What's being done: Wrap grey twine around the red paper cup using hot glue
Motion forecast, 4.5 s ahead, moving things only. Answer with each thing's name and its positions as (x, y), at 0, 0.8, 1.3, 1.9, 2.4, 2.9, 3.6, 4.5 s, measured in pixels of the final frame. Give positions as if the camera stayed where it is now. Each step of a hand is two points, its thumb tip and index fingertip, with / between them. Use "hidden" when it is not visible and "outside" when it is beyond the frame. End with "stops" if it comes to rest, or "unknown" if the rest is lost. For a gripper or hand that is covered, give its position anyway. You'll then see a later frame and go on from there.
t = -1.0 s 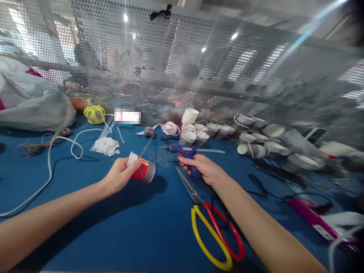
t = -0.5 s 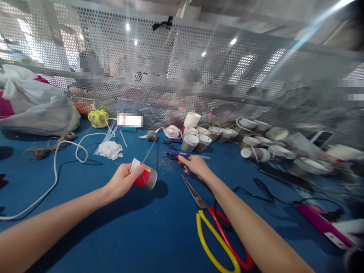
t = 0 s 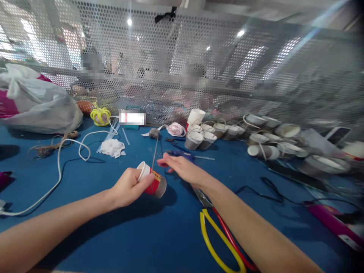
grey twine: (155, 153) (168, 166) (167, 166) (165, 162) (162, 162) (159, 161) (157, 161) (157, 165)
left hand: (153, 174)/(146, 189) (156, 173)/(152, 182) (158, 180)/(156, 188) (153, 183)/(152, 194) (152, 184)/(149, 197) (153, 184)/(152, 196) (153, 184)/(148, 197) (155, 188)/(158, 190)
right hand: (163, 153)/(158, 164) (168, 154)/(169, 160) (166, 157)/(167, 164) (162, 161)/(163, 169) (159, 165)/(161, 172) (158, 167)/(162, 174) (155, 169)/(161, 175) (164, 175)/(161, 171)

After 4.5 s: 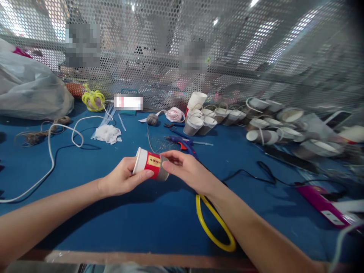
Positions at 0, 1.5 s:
red paper cup: (152, 165) (144, 164)
grey twine: (154, 151) (146, 140)
left hand: (152, 173)/(155, 176) (150, 160)/(146, 168)
right hand: (162, 160)/(159, 157) (186, 151)/(189, 149)

